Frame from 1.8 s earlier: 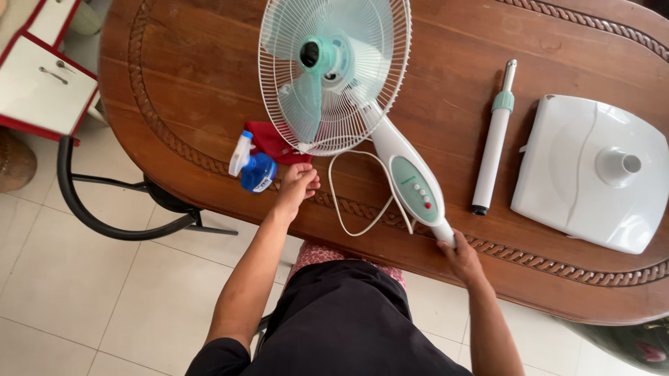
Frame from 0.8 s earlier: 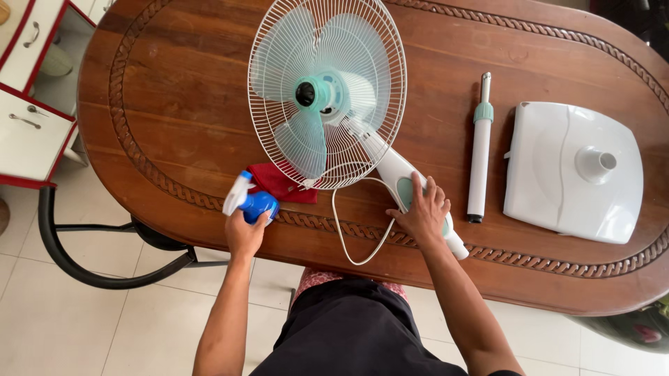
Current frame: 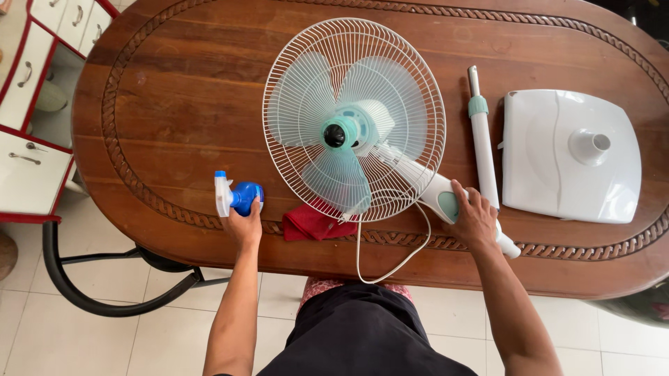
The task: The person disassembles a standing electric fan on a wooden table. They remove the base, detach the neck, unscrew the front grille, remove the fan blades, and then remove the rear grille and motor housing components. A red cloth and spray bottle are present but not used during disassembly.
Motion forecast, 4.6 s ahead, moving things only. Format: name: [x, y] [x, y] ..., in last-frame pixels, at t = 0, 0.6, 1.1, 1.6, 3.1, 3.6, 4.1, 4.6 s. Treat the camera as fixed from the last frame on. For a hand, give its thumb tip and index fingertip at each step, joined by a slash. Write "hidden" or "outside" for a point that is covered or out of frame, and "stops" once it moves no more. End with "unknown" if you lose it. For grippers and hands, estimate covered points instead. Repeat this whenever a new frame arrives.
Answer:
left hand: [258, 199]/[231, 192] [305, 200]/[290, 203] [340, 144]/[324, 123] [337, 145]/[328, 125] [336, 149]/[342, 144] [335, 153]/[326, 127] [332, 148]/[320, 127] [335, 148]/[320, 127]
right hand: [442, 231]/[454, 181] [404, 196]/[407, 183] [348, 178]/[350, 162] stops

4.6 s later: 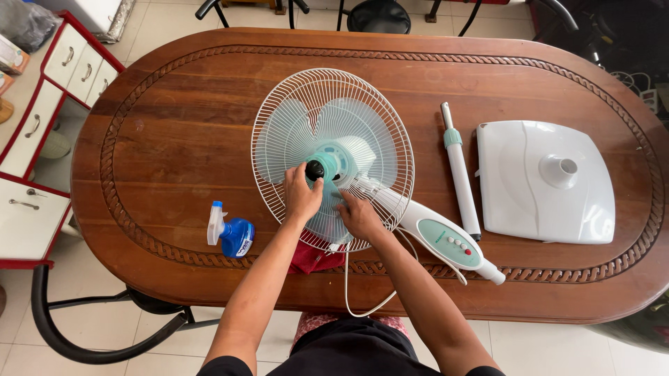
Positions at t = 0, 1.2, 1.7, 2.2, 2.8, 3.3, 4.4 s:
left hand: [321, 180]/[306, 162] [323, 172]/[309, 159] [321, 172]/[306, 157] [327, 178]/[324, 166] [324, 171]/[309, 160] [323, 176]/[309, 156] [320, 180]/[315, 158]
right hand: [337, 204]/[334, 192] [335, 208]/[334, 193] [337, 223]/[338, 203] [341, 222]/[341, 206] [342, 221]/[339, 205] [343, 222]/[341, 207] [345, 223]/[345, 203]

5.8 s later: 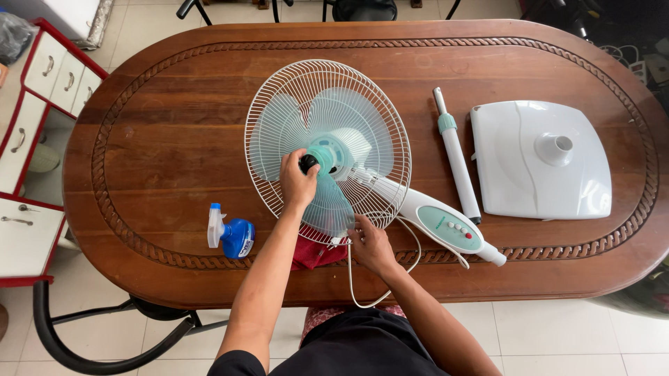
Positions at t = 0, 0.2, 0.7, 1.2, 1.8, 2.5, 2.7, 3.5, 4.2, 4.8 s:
black blade cap: [308, 163] [308, 161] [312, 160] [311, 153] [317, 160] [222, 219] [98, 178] [208, 215] stops
left hand: [320, 165]/[304, 151] [321, 167]/[303, 152] [313, 172]/[308, 149] [319, 158]/[302, 144] [321, 174]/[313, 151] [241, 243]/[231, 209] [131, 197]/[101, 174] [218, 225]/[214, 208] [221, 227]/[219, 210] [206, 235]/[199, 218]
right hand: [350, 230]/[353, 214] [350, 230]/[355, 212] [387, 258]/[393, 237] [388, 262]/[392, 242] [385, 261]/[386, 242] [351, 234]/[355, 217] [343, 222]/[354, 202] [338, 203]/[345, 197] [328, 188]/[336, 179] [328, 183]/[334, 179]

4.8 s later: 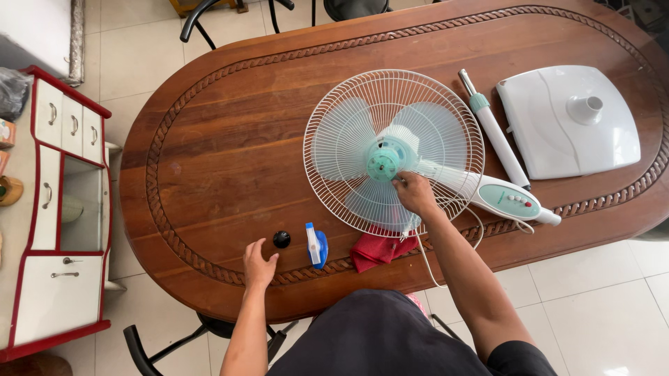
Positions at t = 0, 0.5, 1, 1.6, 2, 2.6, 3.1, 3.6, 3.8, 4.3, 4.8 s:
translucent teal fan blade: [385, 162] [387, 162] [386, 162] [383, 163] [387, 161] [387, 161] [383, 162] [382, 164] [382, 165] [385, 168] [303, 128]
left hand: [276, 254]/[264, 239] [258, 273]/[248, 263] [261, 269]/[254, 260] [254, 246]/[249, 239] [338, 193]/[328, 176] [399, 178]/[372, 150] [393, 174]/[369, 153] [394, 176]/[370, 155] [394, 177]/[370, 156] [397, 179]/[371, 157] [327, 140]/[279, 112]
right hand: [395, 181]/[396, 176] [399, 180]/[400, 171] [399, 178]/[399, 174] [397, 179]/[398, 170] [406, 193]/[407, 181] [469, 167]/[477, 131] [465, 161]/[470, 135] [467, 161]/[474, 133] stops

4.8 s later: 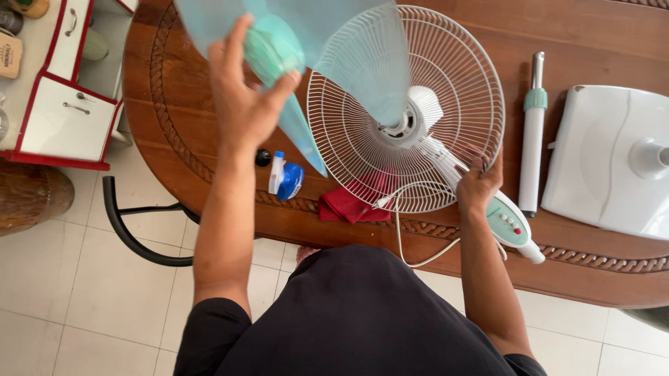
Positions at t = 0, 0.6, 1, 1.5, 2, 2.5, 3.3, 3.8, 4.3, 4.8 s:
translucent teal fan blade: [274, 50] [216, 60] [262, 63] [276, 64] stops
left hand: [297, 76]/[249, 19] [228, 73]/[200, 43] [267, 79]/[255, 48] [279, 81]/[274, 48] [287, 91]/[279, 65] [405, 130]/[385, 95] [397, 136]/[392, 111] [395, 137]/[398, 113] [397, 135]/[397, 109] [399, 132]/[393, 109]

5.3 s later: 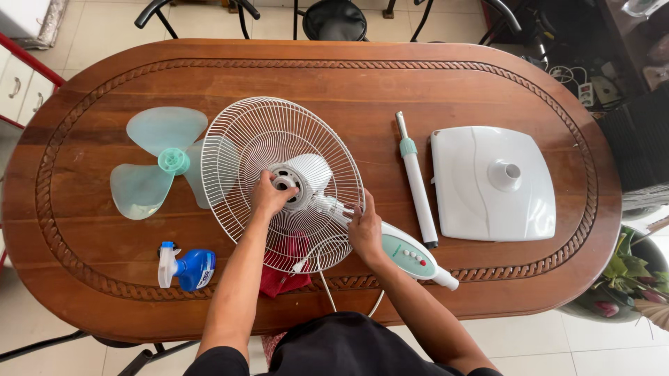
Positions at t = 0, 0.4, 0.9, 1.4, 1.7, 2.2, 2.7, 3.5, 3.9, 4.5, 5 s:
left hand: [298, 191]/[274, 178] [297, 195]/[277, 177] [294, 200]/[283, 175] [295, 189]/[277, 167] [291, 184]/[272, 170] [289, 181]/[266, 177] [274, 176]/[286, 192] [291, 203]/[275, 176] [295, 194]/[274, 191] [292, 194]/[279, 175] [290, 190]/[270, 168]
right hand: [356, 206]/[361, 186] [355, 207]/[359, 187] [353, 207]/[360, 187] [353, 204]/[360, 184] [352, 206]/[359, 186] [351, 210]/[360, 190] [353, 209]/[360, 188] [354, 207]/[361, 188] [355, 210]/[361, 188] [352, 207]/[358, 188] [336, 232]/[362, 214]

